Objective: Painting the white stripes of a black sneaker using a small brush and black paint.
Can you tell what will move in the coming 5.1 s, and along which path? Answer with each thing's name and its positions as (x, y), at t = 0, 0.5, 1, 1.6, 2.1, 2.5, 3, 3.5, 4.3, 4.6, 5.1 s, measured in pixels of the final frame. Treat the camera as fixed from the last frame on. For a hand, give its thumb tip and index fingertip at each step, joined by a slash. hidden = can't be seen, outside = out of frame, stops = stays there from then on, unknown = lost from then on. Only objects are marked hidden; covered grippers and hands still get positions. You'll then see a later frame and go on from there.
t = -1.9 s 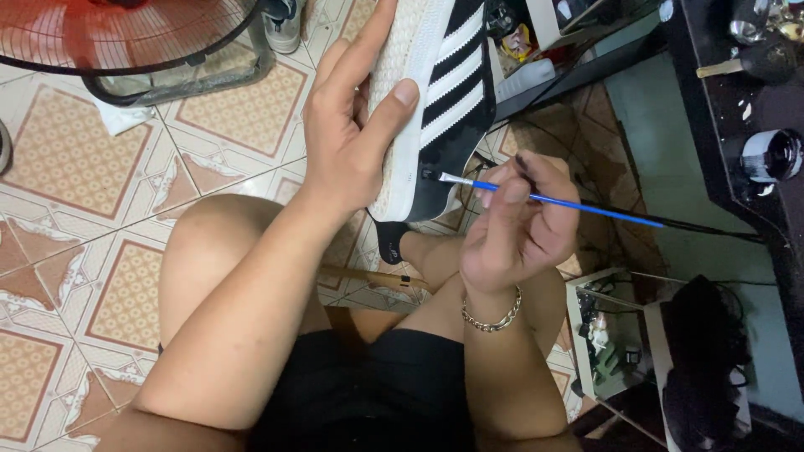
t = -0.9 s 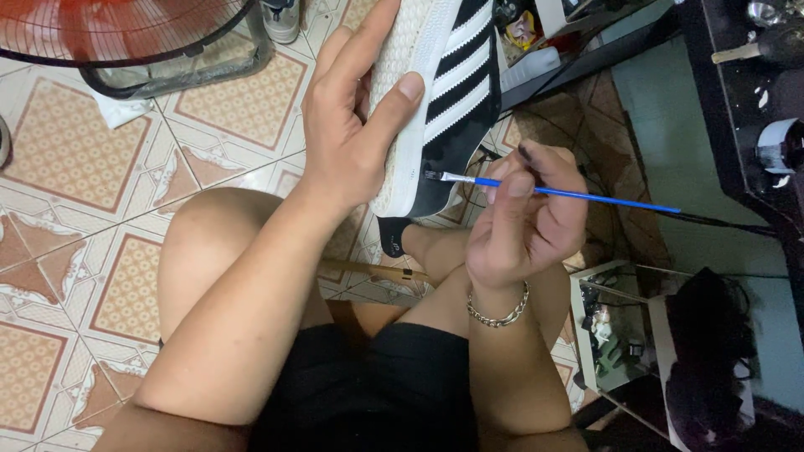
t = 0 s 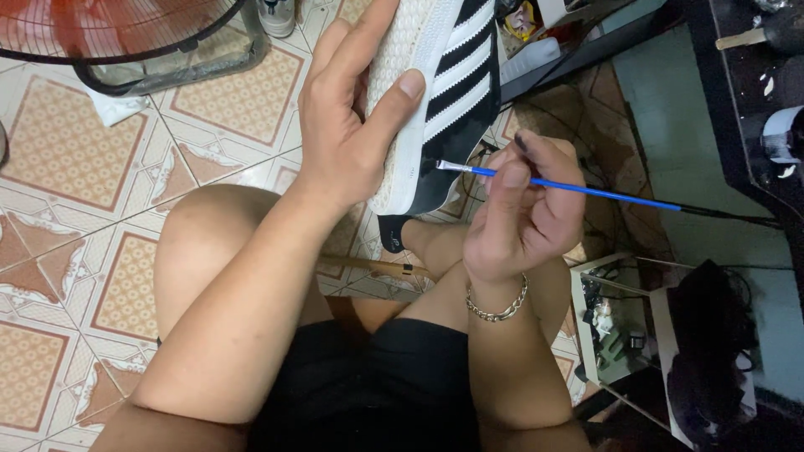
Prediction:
black sneaker with white stripes: (445, 74) (446, 77) (427, 86) (430, 93) (439, 65) (429, 59) (429, 65) stops
small blue paintbrush: (555, 185) (565, 190) outside outside (650, 189) (556, 163) (543, 165) (542, 162) (549, 164) (555, 169) (580, 183)
left hand: (413, 83)/(386, 6) (416, 88)/(389, 10) (401, 95)/(390, 7) (405, 101)/(393, 21) (409, 89)/outside (403, 80)/outside (404, 83)/outside (404, 87)/outside (404, 86)/(376, 2) (403, 83)/outside (403, 82)/outside
right hand: (513, 167)/(522, 142) (536, 172)/(548, 145) outside outside (650, 172)/(656, 148) (523, 151)/(528, 126) (510, 153)/(515, 133) (505, 150)/(509, 128) (511, 151)/(519, 123) (519, 153)/(524, 130) (553, 170)/(571, 140)

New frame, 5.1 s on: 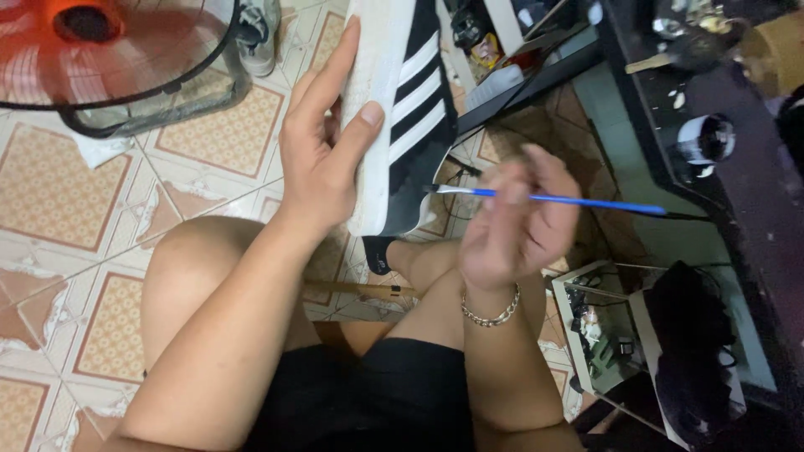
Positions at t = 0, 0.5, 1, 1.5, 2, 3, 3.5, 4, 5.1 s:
black sneaker with white stripes: (402, 100) (407, 124) (405, 133) (414, 111) (406, 100) (405, 103) (407, 128) (399, 132) (411, 106)
small blue paintbrush: (544, 197) outside (793, 192) (699, 224) (521, 191) (523, 207) (794, 237) (788, 214) (540, 209)
left hand: (376, 115)/(350, 38) (380, 130)/(377, 59) (377, 136)/(375, 71) (386, 127)/(377, 54) (377, 120)/(360, 42) (377, 121)/(361, 42) (380, 139)/(374, 66) (373, 142)/(365, 72) (380, 125)/(364, 51)
right hand: (519, 186)/(532, 158) outside (770, 151)/outside (699, 198)/(733, 168) (489, 178)/(501, 149) (490, 184)/(506, 163) (792, 199)/outside (774, 171)/outside (501, 185)/(514, 158)

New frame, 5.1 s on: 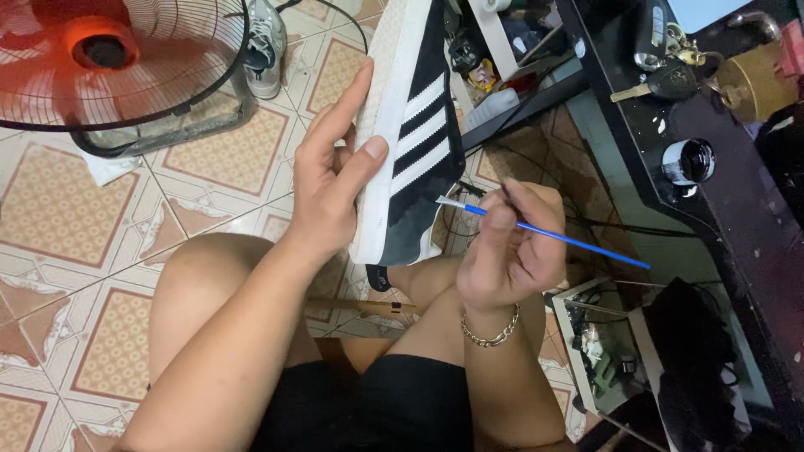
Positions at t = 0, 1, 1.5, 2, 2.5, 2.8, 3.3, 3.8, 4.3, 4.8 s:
black sneaker with white stripes: (410, 131) (408, 134) (410, 153) (411, 155) (411, 142) (409, 136) (409, 137) (408, 136) (406, 137) (408, 158)
small blue paintbrush: (538, 231) (545, 229) (791, 242) (790, 233) (614, 264) (541, 240) (541, 242) (537, 240) (556, 247) (793, 248)
left hand: (380, 149)/(364, 78) (378, 152)/(365, 73) (383, 165)/(377, 95) (383, 166)/(377, 93) (384, 158)/(373, 82) (378, 155)/(365, 77) (381, 153)/(368, 75) (379, 154)/(367, 75) (377, 154)/(366, 77) (383, 170)/(376, 101)
right hand: (499, 207)/(511, 181) (511, 206)/(523, 184) (781, 201)/outside (764, 189)/(798, 167) (607, 237)/(622, 213) (510, 212)/(525, 191) (509, 213)/(523, 193) (505, 211)/(519, 189) (529, 219)/(546, 196) (784, 211)/outside

